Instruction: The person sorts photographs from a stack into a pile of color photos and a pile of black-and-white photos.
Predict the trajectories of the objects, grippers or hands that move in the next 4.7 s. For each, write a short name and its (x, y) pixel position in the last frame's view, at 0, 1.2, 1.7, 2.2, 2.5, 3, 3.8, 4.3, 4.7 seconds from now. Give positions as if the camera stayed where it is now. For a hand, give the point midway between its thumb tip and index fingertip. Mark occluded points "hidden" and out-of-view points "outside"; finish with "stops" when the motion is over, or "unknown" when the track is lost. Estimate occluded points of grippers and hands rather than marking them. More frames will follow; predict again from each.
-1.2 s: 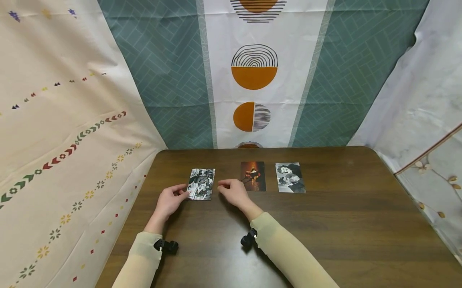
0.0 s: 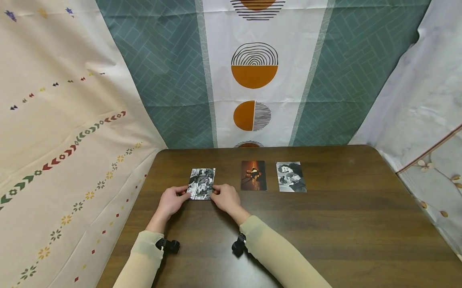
black-and-white photo of a busy scene: (201, 183) (201, 180) (204, 179) (216, 176) (225, 174) (241, 173) (267, 172) (281, 173) (289, 173)
left hand: (186, 191) (187, 188) (191, 188) (202, 185) (212, 183) (229, 182) (256, 183) (269, 181) (277, 181)
right hand: (209, 191) (210, 187) (213, 184) (225, 182) (234, 181) (252, 179) (278, 178) (292, 178) (300, 178)

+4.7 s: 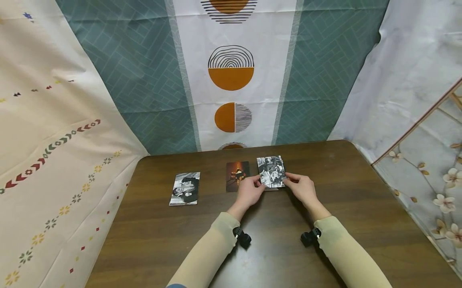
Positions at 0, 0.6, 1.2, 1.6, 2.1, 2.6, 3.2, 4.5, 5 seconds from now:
left hand: (261, 180) (264, 183) (264, 185) (262, 188) (264, 184) (263, 180) (253, 182) (201, 188) (182, 189)
right hand: (283, 176) (286, 180) (286, 180) (286, 181) (286, 180) (286, 179) (286, 177) (256, 179) (238, 182)

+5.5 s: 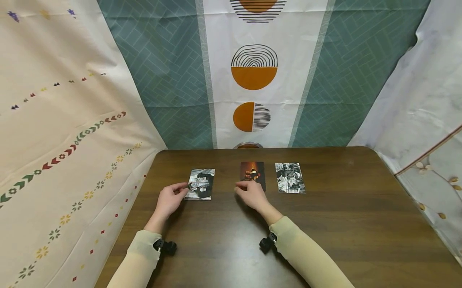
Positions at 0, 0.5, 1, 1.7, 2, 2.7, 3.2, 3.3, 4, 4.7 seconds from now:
black-and-white photo of a couple: (201, 184) (201, 184) (200, 184) (200, 184) (199, 184) (199, 183) (200, 179) (201, 177) (209, 174) (234, 168)
left hand: (185, 187) (182, 191) (183, 192) (184, 192) (184, 192) (184, 189) (185, 187) (187, 186) (196, 183) (220, 177)
right hand: (233, 187) (218, 192) (210, 194) (207, 193) (207, 193) (207, 190) (208, 187) (209, 187) (218, 183) (244, 178)

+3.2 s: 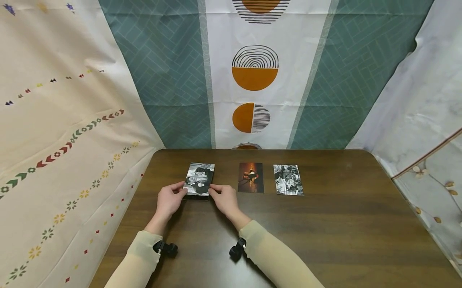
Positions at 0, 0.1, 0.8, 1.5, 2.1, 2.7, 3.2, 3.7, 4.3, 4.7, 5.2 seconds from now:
black-and-white photo of a couple: (199, 179) (200, 178) (208, 174) (232, 169) (251, 169) (259, 169) (267, 171) (281, 173) (290, 177) stops
left hand: (183, 187) (185, 186) (194, 184) (219, 178) (237, 177) (247, 179) (256, 184) (269, 184) (278, 186) stops
right hand: (207, 188) (207, 187) (217, 183) (243, 179) (261, 180) (271, 178) (280, 180) (293, 182) (303, 184) stops

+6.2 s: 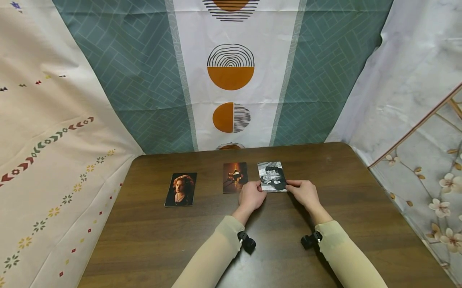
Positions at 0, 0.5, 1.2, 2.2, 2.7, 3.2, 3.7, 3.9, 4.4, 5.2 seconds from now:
left hand: (261, 188) (261, 187) (254, 188) (187, 190) (167, 193) (165, 196) stops
right hand: (285, 184) (285, 185) (283, 180) (227, 188) (208, 197) (198, 199) (191, 196) (189, 196) stops

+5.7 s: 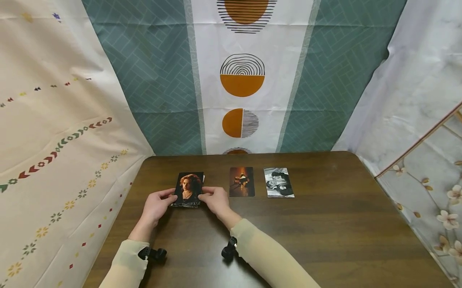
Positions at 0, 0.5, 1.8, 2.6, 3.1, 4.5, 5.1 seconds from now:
color portrait photo of a red-haired woman: (189, 187) (198, 184) (239, 179) (241, 179) stops
left hand: (174, 194) (183, 191) (227, 186) (230, 188) stops
right hand: (198, 193) (208, 190) (248, 186) stops

